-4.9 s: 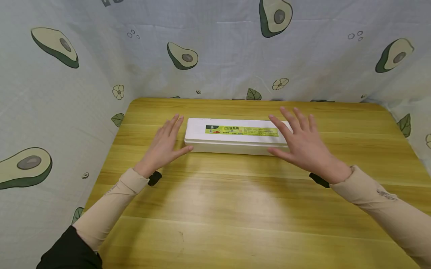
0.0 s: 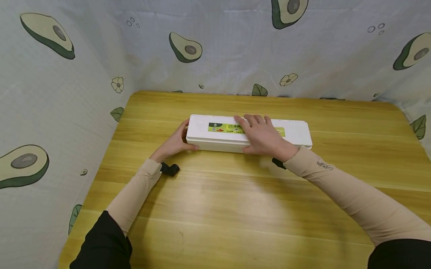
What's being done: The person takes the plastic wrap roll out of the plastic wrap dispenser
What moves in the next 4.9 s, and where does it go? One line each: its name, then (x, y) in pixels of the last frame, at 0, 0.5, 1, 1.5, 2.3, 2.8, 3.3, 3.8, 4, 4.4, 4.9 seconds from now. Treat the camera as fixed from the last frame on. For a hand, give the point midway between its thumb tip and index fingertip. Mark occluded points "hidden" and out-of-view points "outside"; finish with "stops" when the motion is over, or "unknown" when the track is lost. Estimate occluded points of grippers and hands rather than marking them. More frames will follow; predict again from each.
white dispenser lid with green label: (249, 131) (249, 131) (250, 128) (250, 128) (250, 126) (251, 123) (258, 123) (268, 123) (272, 123) (283, 125) (302, 127)
right hand: (247, 134) (247, 135) (248, 131) (247, 132) (247, 130) (249, 128) (255, 126) (265, 126) (269, 126) (279, 128) (297, 128)

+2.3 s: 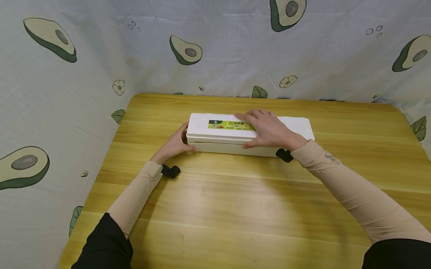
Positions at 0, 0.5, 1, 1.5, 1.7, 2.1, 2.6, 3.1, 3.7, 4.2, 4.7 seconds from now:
white dispenser lid with green label: (250, 128) (250, 125) (257, 125) (267, 124) (271, 124) (282, 126) (301, 129) (315, 130) (323, 133) (335, 134) (344, 135)
right hand: (247, 131) (248, 129) (255, 128) (264, 127) (268, 127) (278, 129) (297, 129) (309, 130) (317, 132) (329, 132) (339, 132)

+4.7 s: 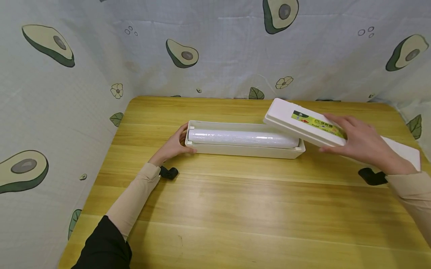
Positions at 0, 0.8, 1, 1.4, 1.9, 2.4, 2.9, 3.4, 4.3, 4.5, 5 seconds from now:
white dispenser lid with green label: (339, 134) (354, 137) (358, 137) (367, 140) (376, 144) (379, 149) (374, 152) (371, 154) (368, 156) stops
right hand: (334, 131) (347, 132) (351, 133) (362, 134) (372, 138) (375, 143) (372, 146) (370, 149) (369, 150) (368, 150) (372, 146)

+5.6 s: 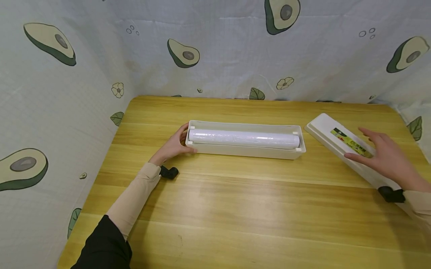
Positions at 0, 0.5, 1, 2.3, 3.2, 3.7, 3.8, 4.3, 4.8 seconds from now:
right hand: (364, 141) (354, 137) (344, 135) (306, 131) (276, 134) (270, 135) (269, 135) (262, 135) (256, 135)

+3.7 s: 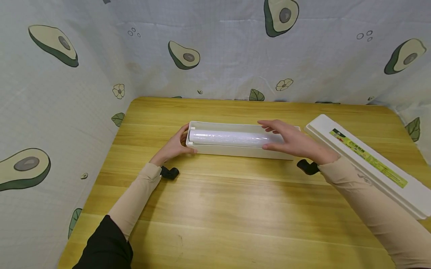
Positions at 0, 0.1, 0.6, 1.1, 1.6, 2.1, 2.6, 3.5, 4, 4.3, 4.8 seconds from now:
plastic wrap roll: (244, 139) (244, 139) (244, 139) (244, 139) (244, 139) (244, 139) (244, 138) (244, 139) (245, 139) (246, 137) (249, 131)
right hand: (270, 136) (268, 135) (262, 135) (256, 136) (251, 137) (248, 138) (248, 138) (248, 138) (249, 138) (250, 136) (253, 132)

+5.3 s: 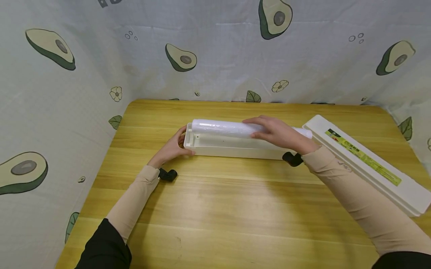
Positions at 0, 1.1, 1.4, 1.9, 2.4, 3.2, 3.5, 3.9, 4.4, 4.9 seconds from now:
plastic wrap roll: (252, 130) (266, 129) (272, 128) (283, 129) (294, 129) (313, 129) (319, 129) (324, 130) (329, 134) (327, 139)
right hand: (255, 129) (269, 128) (275, 127) (285, 126) (294, 126) (313, 125) (320, 124) (325, 124) (328, 126) (327, 129)

